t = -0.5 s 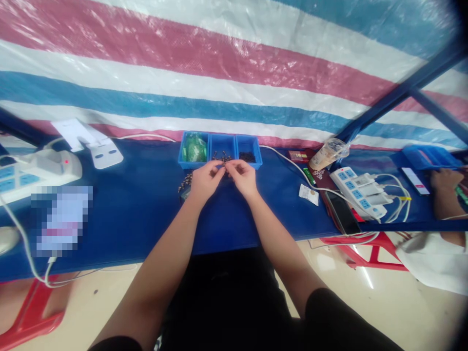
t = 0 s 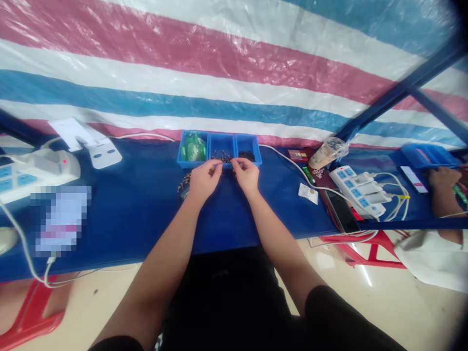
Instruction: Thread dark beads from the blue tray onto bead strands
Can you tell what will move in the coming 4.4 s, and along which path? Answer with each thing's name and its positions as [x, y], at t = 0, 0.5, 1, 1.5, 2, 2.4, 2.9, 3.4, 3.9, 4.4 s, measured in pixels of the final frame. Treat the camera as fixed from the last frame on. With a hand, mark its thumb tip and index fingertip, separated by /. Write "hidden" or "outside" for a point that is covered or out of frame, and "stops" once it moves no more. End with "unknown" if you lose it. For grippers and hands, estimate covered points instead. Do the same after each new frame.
right hand: [233, 160]/[232, 162] [231, 170]/[232, 174] [227, 174]/[230, 176] [226, 164]/[227, 167] [226, 165]/[224, 162] stops

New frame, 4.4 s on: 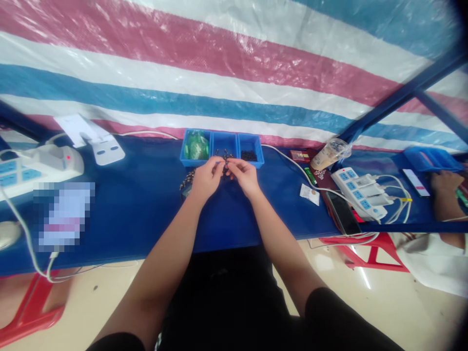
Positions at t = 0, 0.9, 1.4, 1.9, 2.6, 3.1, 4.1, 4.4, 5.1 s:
dark bead strand: [188, 178] [188, 178] [187, 179] [188, 179] [187, 179] [188, 178] [217, 173] [200, 171] [210, 170]
small green plastic pouch: [186, 190] [186, 190] [186, 190] [186, 190] [186, 190] [186, 190] [186, 190] [186, 190] [208, 190]
left hand: [223, 164]/[225, 163] [223, 165]/[225, 163] [224, 166]/[225, 162] [224, 166]/[225, 161] [223, 164]/[225, 162] [223, 165]/[225, 166] [208, 157]/[211, 159] [159, 151]/[167, 162] [195, 165]/[193, 172]
right hand: [228, 163]/[227, 161] [226, 165]/[227, 161] [227, 164]/[227, 161] [227, 164]/[227, 161] [228, 163]/[227, 162] [227, 164]/[227, 161] [228, 172]/[225, 171] [225, 175]/[224, 174] [226, 176]/[225, 176]

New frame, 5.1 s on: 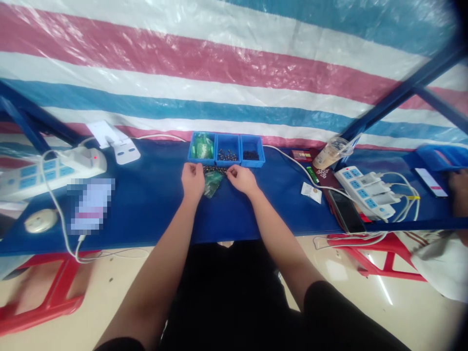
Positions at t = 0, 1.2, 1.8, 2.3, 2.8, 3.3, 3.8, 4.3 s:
small green plastic pouch: [211, 186] [228, 188] stops
left hand: [200, 164]/[199, 170] [227, 171]/[228, 168] stops

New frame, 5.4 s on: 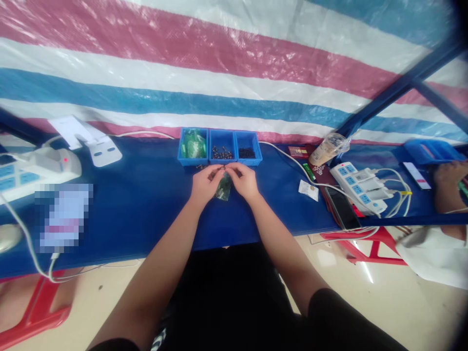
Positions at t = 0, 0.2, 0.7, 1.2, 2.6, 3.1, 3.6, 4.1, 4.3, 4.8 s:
right hand: [228, 169]/[225, 168] [227, 169]/[225, 169] [229, 167]/[227, 165] [236, 160]/[234, 158] [230, 172]/[229, 171] [232, 168]/[230, 168] [226, 169]/[224, 167] stops

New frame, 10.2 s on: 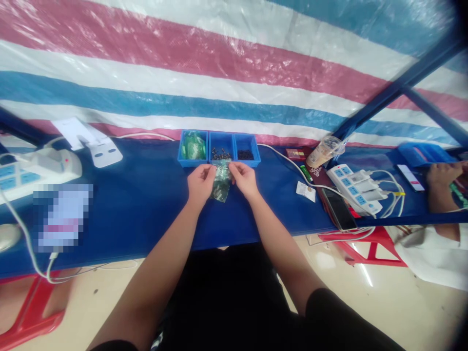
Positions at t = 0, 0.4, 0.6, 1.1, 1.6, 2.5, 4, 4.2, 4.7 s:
small translucent green plastic bag: [222, 171] [222, 170] [222, 171] [223, 169] [223, 170] [223, 167] [222, 171] [223, 169] [194, 135]
left hand: [215, 168]/[216, 169] [215, 167]/[216, 167] [213, 167]/[215, 168] [217, 169]/[212, 162] [216, 169]/[216, 170] [217, 169]/[217, 167] [216, 169]/[216, 167] [219, 171]/[217, 166] [190, 137]/[188, 134]

